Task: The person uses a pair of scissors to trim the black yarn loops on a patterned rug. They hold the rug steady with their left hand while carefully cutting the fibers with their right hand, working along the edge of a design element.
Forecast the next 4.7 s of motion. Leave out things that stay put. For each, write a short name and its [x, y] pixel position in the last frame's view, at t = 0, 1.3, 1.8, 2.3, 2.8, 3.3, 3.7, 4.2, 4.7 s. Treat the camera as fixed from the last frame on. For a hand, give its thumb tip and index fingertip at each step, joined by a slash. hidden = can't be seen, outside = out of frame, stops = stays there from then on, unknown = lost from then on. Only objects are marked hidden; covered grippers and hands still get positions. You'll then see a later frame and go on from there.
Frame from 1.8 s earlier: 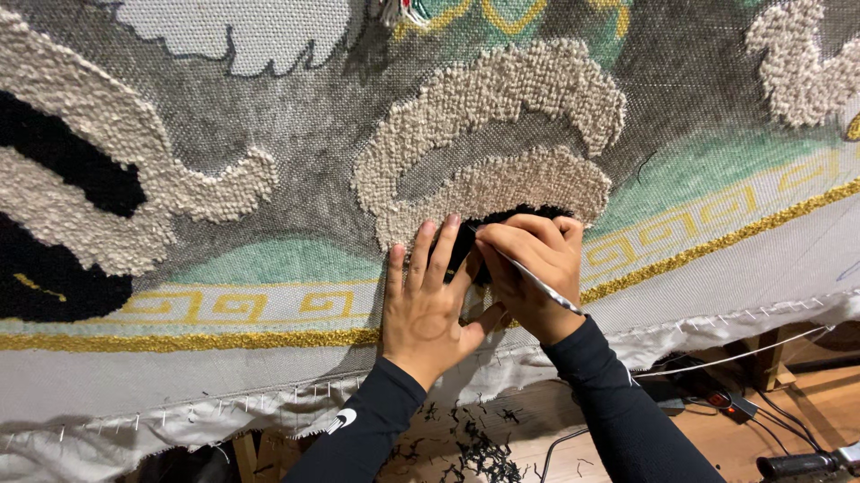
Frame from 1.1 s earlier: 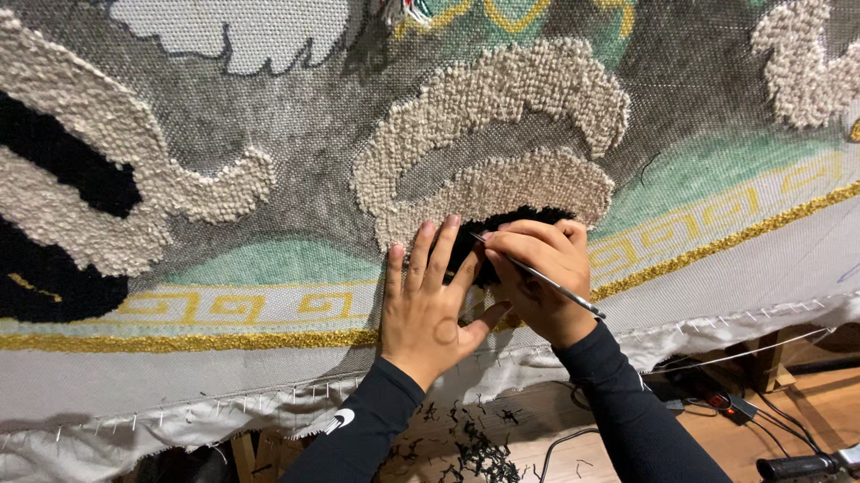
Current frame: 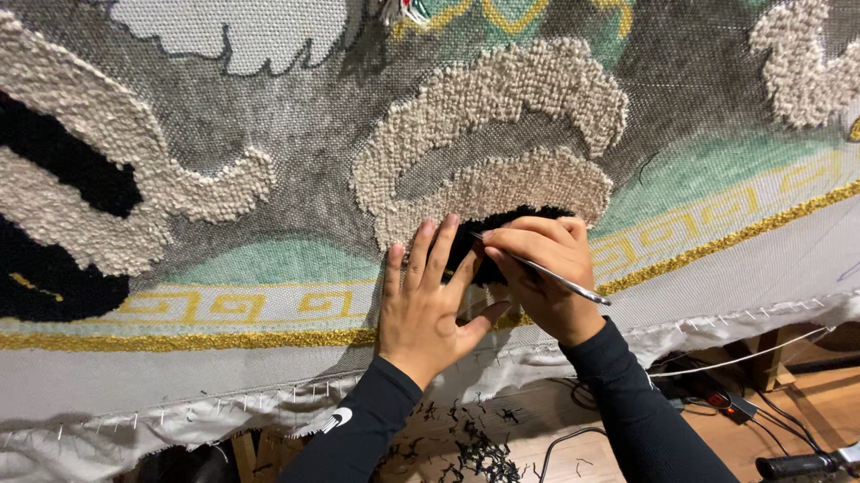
small metal scissors: [543, 271] [541, 277] [542, 269] [527, 271] [537, 270] [522, 271] [536, 270] [543, 271] [530, 270]
left hand: [495, 315]/[476, 247] [476, 326]/[470, 240] [486, 317]/[474, 239] [484, 315]/[471, 240] [480, 323]/[470, 238] [489, 312]/[473, 237] [481, 321]/[472, 239] stops

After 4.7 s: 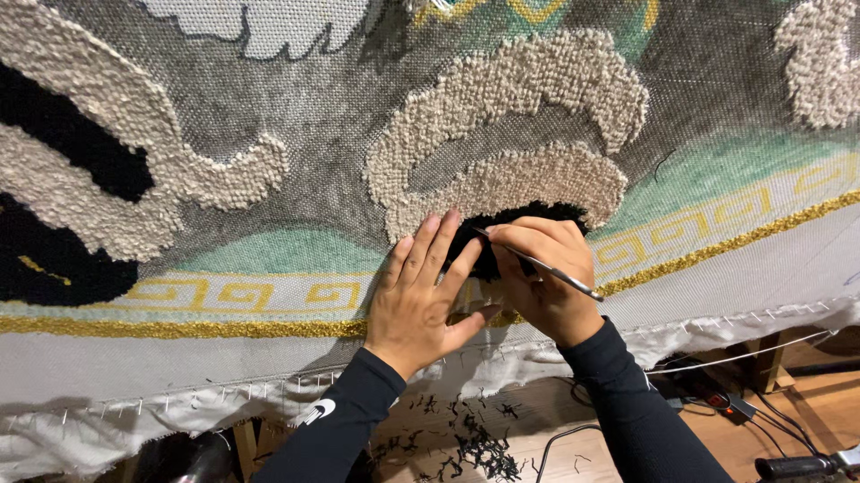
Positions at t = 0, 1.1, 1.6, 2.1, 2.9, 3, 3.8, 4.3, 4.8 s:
small metal scissors: [542, 266] [547, 265] [540, 266] [541, 269] [536, 272] [535, 272] [532, 273] stops
left hand: [485, 316]/[475, 237] [480, 315]/[463, 232] [481, 313]/[464, 234] [481, 310]/[459, 228] [481, 311]/[457, 231] [481, 313]/[459, 232] [477, 315]/[460, 231] [476, 317]/[470, 237] [476, 317]/[474, 239]

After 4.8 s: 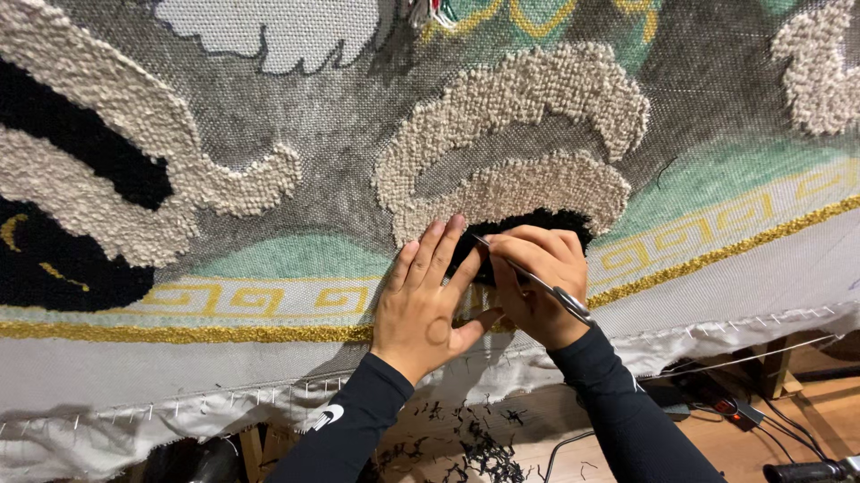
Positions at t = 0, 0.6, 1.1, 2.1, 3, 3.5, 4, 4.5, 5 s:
small metal scissors: [533, 280] [533, 282] [536, 282] [539, 278] [532, 277] [596, 291] [583, 279] [571, 268] [559, 265]
left hand: [483, 321]/[481, 244] [481, 320]/[481, 246] [480, 324]/[481, 243] [490, 320]/[483, 242] [490, 320]/[477, 239] [504, 293]/[474, 234] [511, 250]/[502, 194] [506, 241]/[499, 187] [503, 236]/[500, 186]
right hand: [496, 252]/[496, 246] [496, 253]/[495, 246] [499, 252]/[498, 246] [503, 248]/[502, 244] [491, 247]/[491, 239] [552, 258]/[556, 251] [540, 252]/[541, 238] [532, 246]/[531, 231] [514, 236]/[515, 224]

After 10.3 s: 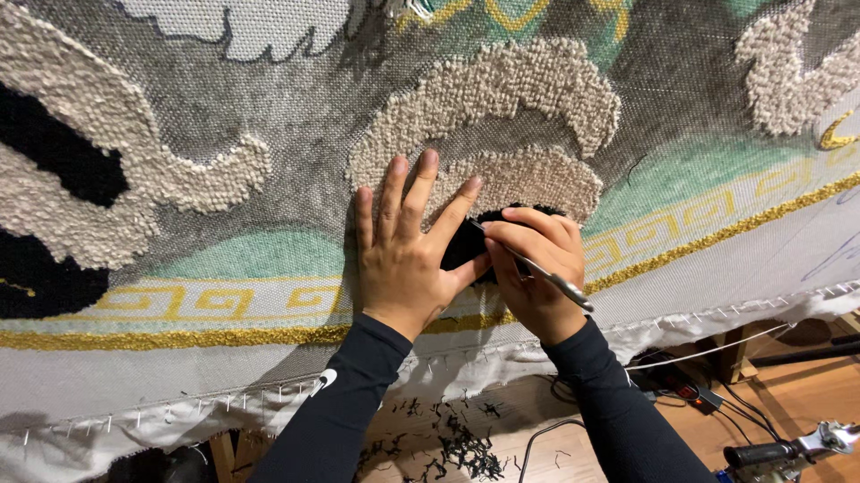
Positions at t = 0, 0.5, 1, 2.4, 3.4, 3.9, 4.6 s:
left hand: [495, 257]/[476, 183] [494, 263]/[479, 186] [485, 255]/[481, 185] [474, 238]/[479, 183] stops

